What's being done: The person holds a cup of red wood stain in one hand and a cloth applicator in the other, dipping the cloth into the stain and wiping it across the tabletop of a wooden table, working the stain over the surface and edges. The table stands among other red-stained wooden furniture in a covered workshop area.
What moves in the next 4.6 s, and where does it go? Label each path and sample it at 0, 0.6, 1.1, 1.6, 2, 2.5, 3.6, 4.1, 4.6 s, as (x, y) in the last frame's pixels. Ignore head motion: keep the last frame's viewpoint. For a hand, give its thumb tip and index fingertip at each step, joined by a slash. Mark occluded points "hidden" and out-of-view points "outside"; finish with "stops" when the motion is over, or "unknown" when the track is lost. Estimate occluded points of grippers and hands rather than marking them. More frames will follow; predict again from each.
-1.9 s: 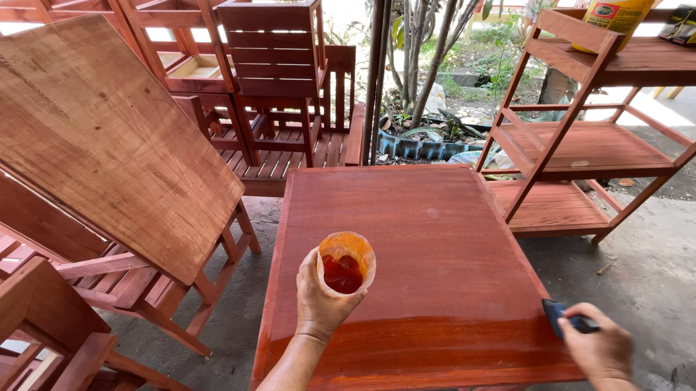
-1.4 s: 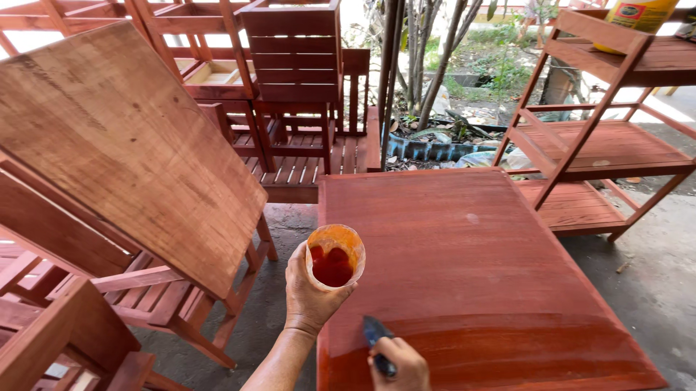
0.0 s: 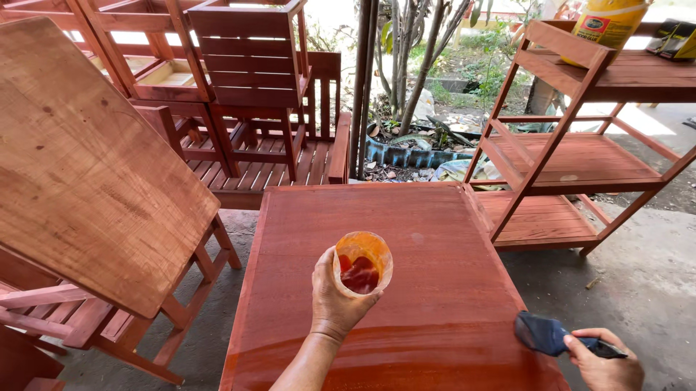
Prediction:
plastic cup of red stain: (362, 265) (286, 252) (255, 250) (395, 245) (434, 245) (445, 237) (442, 240) (457, 256) (459, 274)
dark cloth-wrapped applicator brush: (557, 338) (337, 329) (313, 315) (500, 304) (525, 289) (487, 248) (465, 208) (494, 254) (524, 306)
left hand: (381, 294)/(336, 248) (303, 278)/(257, 233) (276, 277)/(228, 235) (411, 271)/(371, 229) (452, 269)/(414, 229) (463, 254)/(423, 220) (458, 254)/(417, 223) (473, 277)/(429, 235) (475, 303)/(431, 251)
right hand: (564, 333)/(571, 336) (333, 343)/(337, 332) (318, 317)/(324, 313) (508, 304)/(513, 304) (527, 302)/(530, 291) (491, 259)/(490, 251) (466, 220)/(465, 212) (498, 270)/(497, 261) (530, 324)/(530, 314)

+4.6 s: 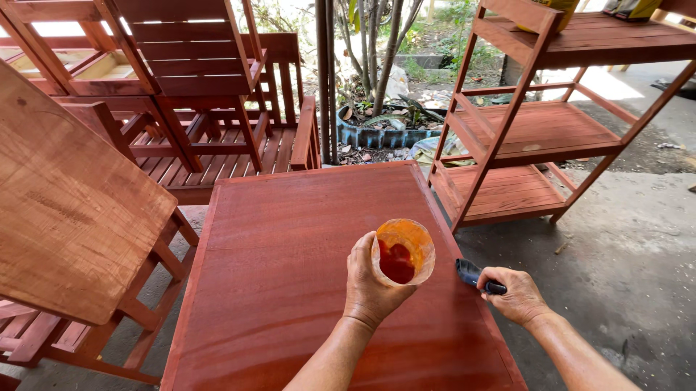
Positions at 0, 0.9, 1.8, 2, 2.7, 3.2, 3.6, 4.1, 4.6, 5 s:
plastic cup of red stain: (402, 253) (447, 281) (429, 299) (400, 288) (216, 257) (170, 250) (158, 249) (165, 248) (166, 276) (149, 291)
dark cloth-wrapped applicator brush: (477, 278) (516, 363) outside (512, 326) (272, 309) (215, 350) (224, 271) (218, 304) (207, 359) (210, 380)
left hand: (419, 280)/(374, 232) (465, 318)/(416, 260) (450, 340)/(396, 278) (421, 327)/(366, 269) (236, 286)/(181, 242) (194, 280)/(133, 242) (185, 273)/(117, 239) (193, 271)/(125, 239) (193, 303)/(126, 265) (178, 322)/(109, 283)
right hand: (483, 295)/(482, 285) outside/(520, 382) outside (515, 337)/(518, 327) (265, 324)/(270, 317) (222, 341)/(226, 330) (223, 274)/(224, 267) (225, 305)/(225, 296) (216, 364)/(218, 352) (221, 385)/(222, 372)

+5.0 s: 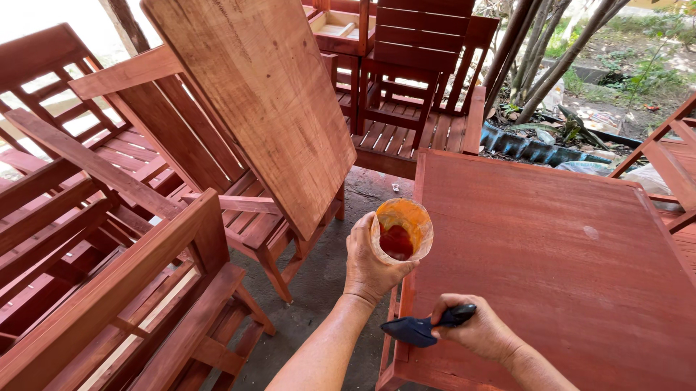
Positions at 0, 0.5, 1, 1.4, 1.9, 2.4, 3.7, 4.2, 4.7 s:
plastic cup of red stain: (401, 231) (396, 238) (394, 241) (399, 230) (408, 203) (419, 193) (429, 189) (421, 185) (456, 193)
dark cloth-wrapped applicator brush: (424, 327) (433, 306) (428, 334) (432, 265) (441, 205) (429, 175) (467, 160) (424, 160) (497, 174)
left hand: (416, 266)/(374, 213) (413, 273)/(369, 220) (412, 277)/(367, 223) (414, 263)/(371, 212) (423, 230)/(381, 187) (433, 214)/(393, 178) (444, 211)/(407, 176) (434, 205)/(399, 170) (470, 214)/(433, 177)
right hand: (434, 335)/(438, 324) (443, 310)/(447, 304) (439, 334)/(441, 324) (433, 268)/(436, 260) (431, 211)/(432, 204) (431, 180)/(433, 172) (465, 166)/(467, 158) (422, 171)/(420, 165) (495, 182)/(494, 177)

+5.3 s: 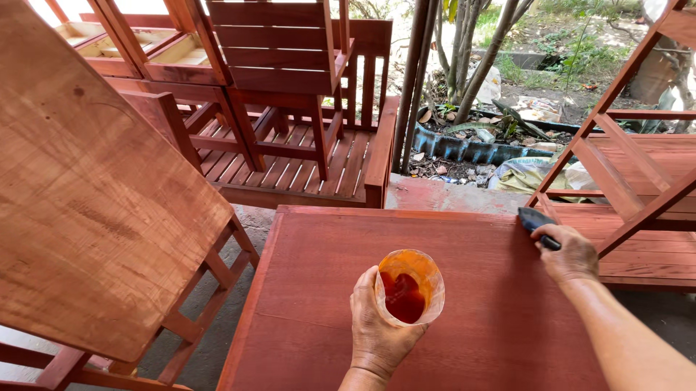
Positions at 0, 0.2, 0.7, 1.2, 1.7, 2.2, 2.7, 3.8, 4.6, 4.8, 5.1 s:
plastic cup of red stain: (409, 288) (411, 290) (362, 283) (286, 288) (335, 285) (371, 287) (321, 291) (331, 318) (327, 361) outside outside
dark cloth-wrapped applicator brush: (538, 227) (555, 224) (432, 216) (301, 215) (453, 226) (575, 240) (388, 250) (313, 352) outside outside outside
left hand: (431, 317)/(378, 267) (436, 319)/(384, 266) (382, 312)/(329, 264) (308, 312)/(257, 270) (356, 317)/(307, 265) (395, 317)/(341, 264) (345, 323)/(289, 273) (359, 356)/(302, 292) outside/(290, 330) outside/(273, 362) outside
right hand: (533, 238)/(532, 228) (548, 237)/(547, 226) (423, 224)/(427, 212) (295, 210)/(302, 203) (452, 219)/(460, 214) (565, 236)/(571, 230) (381, 252)/(388, 245) (319, 367)/(308, 359) outside outside outside

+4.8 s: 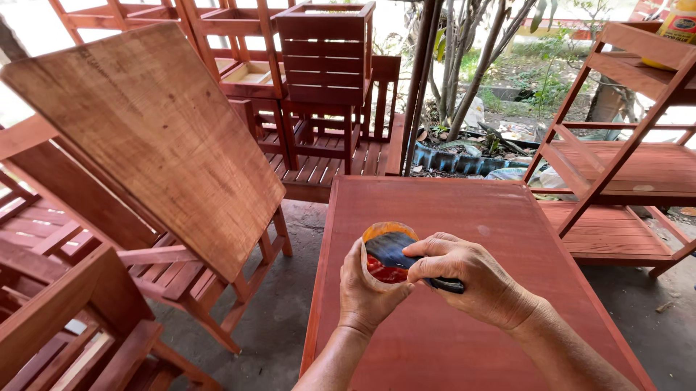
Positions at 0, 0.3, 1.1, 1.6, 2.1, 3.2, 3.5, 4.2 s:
plastic cup of red stain: (388, 256) (373, 280) (308, 363) (323, 380) outside outside outside outside
dark cloth-wrapped applicator brush: (407, 258) (397, 288) outside outside outside outside outside (353, 361)
left hand: (413, 287)/(363, 239) (397, 314)/(345, 261) outside/(287, 339) outside/(295, 355) outside outside/(235, 390) outside/(207, 382) outside/(266, 381)
right hand: (420, 285)/(412, 280) (410, 314)/(402, 306) outside outside outside outside outside (396, 365)/(393, 356)

